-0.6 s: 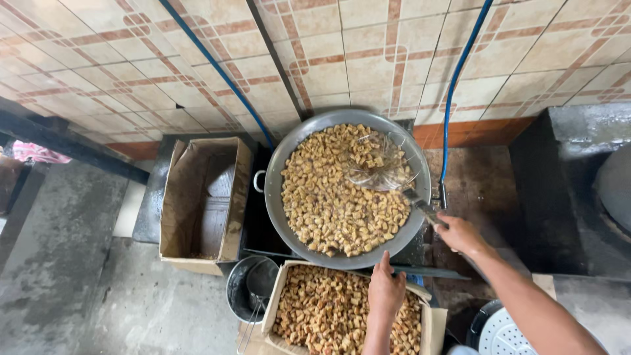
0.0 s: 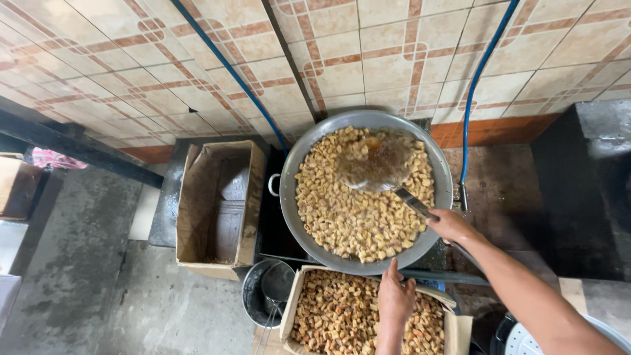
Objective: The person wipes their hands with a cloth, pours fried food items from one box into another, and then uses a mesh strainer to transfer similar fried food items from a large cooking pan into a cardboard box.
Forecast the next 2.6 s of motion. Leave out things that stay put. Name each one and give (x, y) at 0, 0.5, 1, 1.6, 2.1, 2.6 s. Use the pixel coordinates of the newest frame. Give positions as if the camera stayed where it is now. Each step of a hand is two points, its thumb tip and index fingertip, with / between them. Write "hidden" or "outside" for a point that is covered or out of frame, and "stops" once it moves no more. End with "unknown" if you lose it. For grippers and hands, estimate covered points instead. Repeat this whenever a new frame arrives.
long-handled metal mesh strainer: (383, 176) (364, 185) (354, 202) (366, 217) (390, 223) (408, 222)
left hand: (411, 283)/(391, 261) (398, 289)/(379, 268) (390, 293)/(369, 272) (397, 298)/(375, 277) (427, 291)/(405, 268) (433, 290)/(411, 266)
right hand: (426, 219)/(426, 209) (413, 226)/(414, 216) (414, 246)/(410, 234) (443, 258)/(435, 242) (476, 265)/(466, 248) (490, 260)/(477, 242)

